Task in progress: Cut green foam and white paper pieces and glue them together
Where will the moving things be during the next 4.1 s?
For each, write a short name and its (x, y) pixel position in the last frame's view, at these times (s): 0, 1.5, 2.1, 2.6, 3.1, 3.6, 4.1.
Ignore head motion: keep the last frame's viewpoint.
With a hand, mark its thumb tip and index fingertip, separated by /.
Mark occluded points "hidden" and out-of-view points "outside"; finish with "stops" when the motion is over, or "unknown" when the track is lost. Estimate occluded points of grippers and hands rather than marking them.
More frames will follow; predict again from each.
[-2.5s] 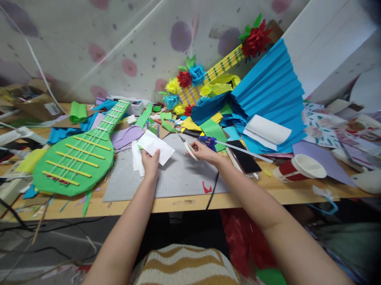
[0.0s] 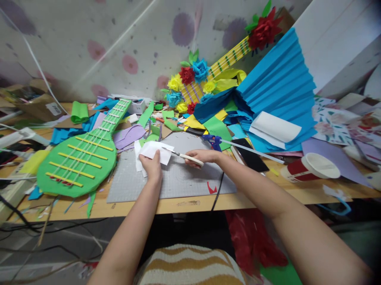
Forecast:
white paper sheet: (157, 152) (162, 151) (162, 149) (166, 146) (168, 144) stops
white-handled scissors: (186, 158) (187, 154) (187, 152) (186, 149) stops
left hand: (158, 150)/(147, 150) (170, 151)/(155, 145) (158, 142)/(154, 140) (166, 140)/(162, 137) (171, 140)/(166, 138) stops
right hand: (186, 165)/(188, 164) (183, 158)/(187, 162) (185, 160)/(190, 159) (183, 156)/(187, 156) (181, 153)/(185, 155) (182, 152)/(187, 154) (181, 152)/(185, 156)

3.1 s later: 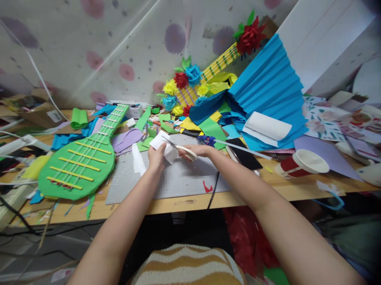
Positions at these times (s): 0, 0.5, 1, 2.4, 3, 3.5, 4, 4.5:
white paper sheet: (164, 146) (165, 146) (166, 148) (170, 155) (173, 155) (147, 143) (170, 146) (177, 124)
white-handled scissors: (181, 149) (182, 149) (182, 149) (182, 149) (183, 150) (182, 157) (188, 160) (188, 160)
folded white paper strip: hidden hidden hidden hidden hidden (151, 157) (162, 155) (171, 154)
left hand: (167, 142)/(163, 140) (166, 142)/(162, 140) (165, 142)/(163, 141) (172, 146)/(170, 145) (172, 147)/(170, 145) (140, 135)/(137, 132) (168, 138)/(165, 135) (175, 149)/(173, 144)
right hand: (176, 154)/(181, 156) (177, 153)/(183, 155) (177, 153)/(181, 157) (177, 152)/(180, 155) (178, 153)/(184, 155) (186, 161)/(188, 157) (172, 145)/(174, 138) (182, 113)/(189, 109)

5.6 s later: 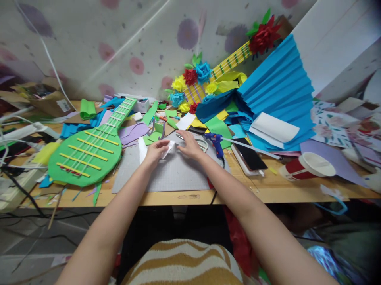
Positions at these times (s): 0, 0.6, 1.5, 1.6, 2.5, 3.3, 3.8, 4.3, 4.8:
folded white paper strip: (169, 148) (176, 145) (178, 146) (178, 146) (182, 149) (181, 149) (182, 149) (181, 150) (183, 146)
left hand: (171, 147)/(169, 142) (175, 142)/(172, 145) (181, 148)/(179, 150) (181, 148)/(179, 150) (187, 158)/(183, 153) (187, 155)/(183, 153) (183, 150)/(182, 153) stops
right hand: (179, 145)/(176, 132) (178, 141)/(176, 141) (183, 147)/(182, 139) (183, 146)/(186, 139) (183, 144)/(187, 146) (183, 145)/(187, 146) (183, 145)/(187, 146) (183, 146)/(186, 146) (179, 145)/(182, 141)

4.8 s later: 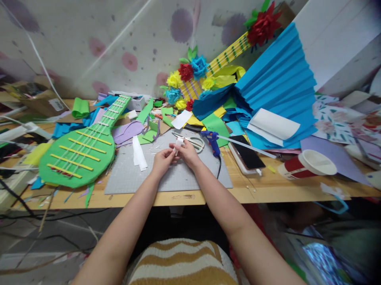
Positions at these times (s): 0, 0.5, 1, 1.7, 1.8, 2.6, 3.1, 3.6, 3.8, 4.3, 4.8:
white-handled scissors: (193, 142) (193, 142) (193, 142) (193, 142) (193, 142) (184, 142) (185, 143) (183, 148) stops
folded white paper strip: (178, 145) (180, 147) (180, 150) (179, 150) (179, 147) (163, 148) (157, 147) stops
left hand: (178, 151)/(177, 151) (180, 153)/(179, 154) (181, 154)/(179, 155) (180, 148)/(176, 143) (183, 148)/(179, 145) (164, 149)/(165, 147) (159, 146)/(159, 145) (158, 145)/(158, 143) (159, 145)/(158, 143) (162, 148)/(163, 146) (163, 149)/(162, 149)
right hand: (174, 144)/(177, 140) (181, 138)/(183, 138) (181, 139)/(183, 139) (181, 139)/(181, 138) (180, 139)/(180, 138) (186, 148)/(188, 148) (186, 136)/(182, 148) (187, 133)/(177, 156) (187, 133)/(175, 156) (187, 136)/(175, 158) (184, 136)/(176, 156)

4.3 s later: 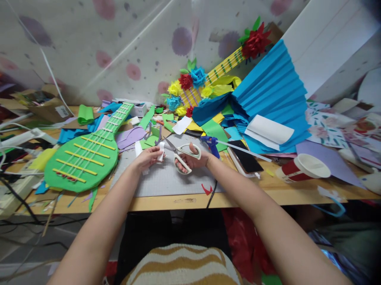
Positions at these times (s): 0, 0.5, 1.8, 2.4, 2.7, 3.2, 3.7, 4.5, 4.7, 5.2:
white-handled scissors: (182, 154) (182, 152) (189, 146) (195, 149) stops
folded white paper strip: (161, 152) (161, 151) (168, 152) (155, 146) (152, 145) (158, 147) (161, 149) (166, 146) stops
left hand: (164, 153)/(164, 151) (165, 154)/(164, 153) (174, 156)/(171, 152) (159, 150)/(156, 148) (156, 149)/(154, 146) (159, 153)/(154, 142) (160, 158)/(158, 145) (164, 155)/(162, 141) stops
right hand: (188, 141)/(177, 162) (185, 141)/(177, 160) (185, 148)/(182, 142) (180, 134)/(177, 130) (175, 140)/(173, 135) (171, 157)/(169, 154) (171, 155)/(169, 155) (168, 156)/(168, 151) (168, 157)/(169, 150) (168, 158)/(165, 152)

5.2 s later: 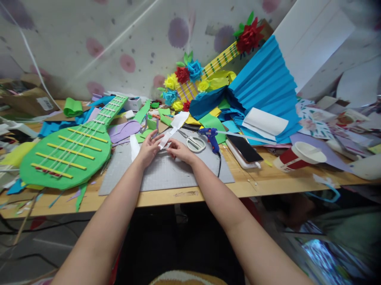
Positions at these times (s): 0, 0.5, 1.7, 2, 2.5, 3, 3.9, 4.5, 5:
blue hot glue gun: (211, 137) (211, 137) (211, 137) (211, 137) (216, 126) (204, 133) (185, 144) stops
left hand: (162, 147)/(158, 131) (165, 142)/(162, 139) (163, 141)/(158, 137) (162, 142)/(163, 139) (166, 142)/(167, 143) (162, 145)/(163, 145) (162, 146)/(162, 148) stops
right hand: (166, 150)/(163, 145) (169, 145)/(168, 137) (171, 143)/(176, 142) (208, 145)/(218, 147) (210, 130)/(208, 131) unknown

